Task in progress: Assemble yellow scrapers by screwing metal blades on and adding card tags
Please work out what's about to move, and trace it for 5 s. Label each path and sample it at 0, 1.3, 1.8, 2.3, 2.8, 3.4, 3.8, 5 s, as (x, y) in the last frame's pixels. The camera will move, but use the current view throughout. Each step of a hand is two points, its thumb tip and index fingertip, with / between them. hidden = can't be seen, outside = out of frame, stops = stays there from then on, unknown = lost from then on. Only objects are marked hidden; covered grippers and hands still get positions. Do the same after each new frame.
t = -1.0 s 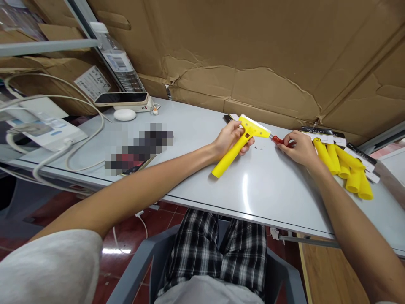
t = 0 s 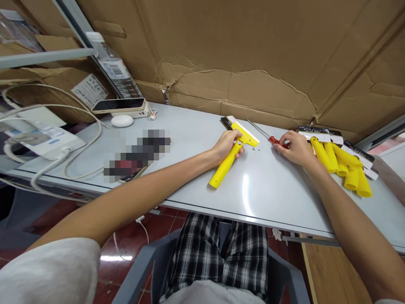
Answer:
yellow scraper: (234, 153) (239, 155) (241, 157) stops
left hand: (245, 136)/(244, 136) (251, 135)/(250, 136) (254, 137)/(252, 138) (254, 137)/(253, 137) (259, 138)/(253, 138) stops
right hand: (275, 145)/(281, 147) (265, 140)/(263, 140) (259, 144)/(258, 143) (260, 145)/(260, 145) (261, 144)/(261, 145) (262, 146)/(259, 144) (262, 146)/(261, 145) (258, 145)/(262, 141)

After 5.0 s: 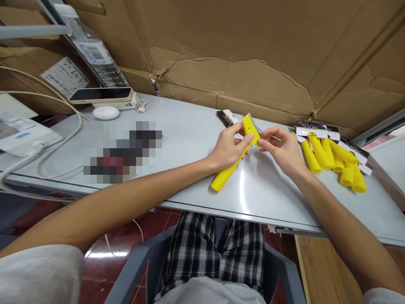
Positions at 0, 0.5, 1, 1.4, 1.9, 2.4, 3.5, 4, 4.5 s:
yellow scraper: (237, 156) (237, 156) (236, 154) (235, 152) (233, 146) (232, 142) (245, 133) (242, 148) (242, 150)
left hand: (256, 135)/(252, 136) (258, 135)/(252, 135) (252, 132)/(249, 133) (249, 140)/(250, 135) (248, 143)/(241, 124) (244, 138)/(236, 130) (241, 143)/(257, 134) (253, 141)/(257, 129) (253, 138)/(254, 129)
right hand: (257, 141)/(261, 137) (261, 143)/(258, 142) (257, 145)/(257, 138) (258, 143)/(262, 135) (262, 140)/(265, 136) (261, 147)/(261, 147) (265, 132)/(261, 135) (263, 138)/(266, 132) (269, 129)/(264, 128)

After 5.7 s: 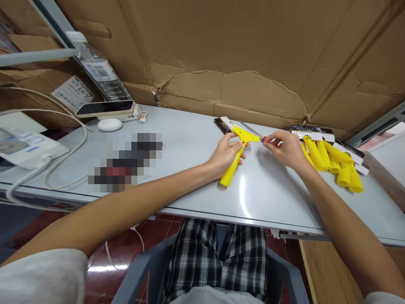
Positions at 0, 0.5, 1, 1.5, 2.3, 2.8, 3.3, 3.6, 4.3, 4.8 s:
yellow scraper: (237, 155) (244, 167) (244, 167) (244, 167) (240, 163) stops
red-handled screwdriver: (262, 139) (262, 139) (262, 139) (262, 139) (263, 142) (297, 116) (298, 121) (298, 125) stops
left hand: (244, 144)/(242, 136) (253, 156)/(254, 147) (255, 157)/(256, 146) (255, 157)/(256, 147) (248, 149)/(247, 141) (247, 146)/(247, 140) stops
right hand: (265, 145)/(264, 144) (254, 144)/(254, 143) (254, 145)/(254, 147) (256, 142)/(258, 140) (267, 150)/(266, 144) (319, 112)/(322, 112) unknown

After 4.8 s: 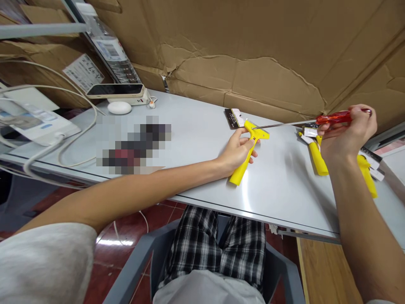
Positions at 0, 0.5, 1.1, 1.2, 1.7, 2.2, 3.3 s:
red-handled screwdriver: (317, 121) (316, 119) (319, 119) (318, 120) (314, 123) (301, 126) (318, 122)
right hand: (352, 114)/(353, 111) (360, 105)/(357, 107) (387, 107)/(361, 100) (388, 108)/(360, 98) (376, 104)/(356, 109) (340, 106)/(343, 107) (366, 102)/(360, 106)

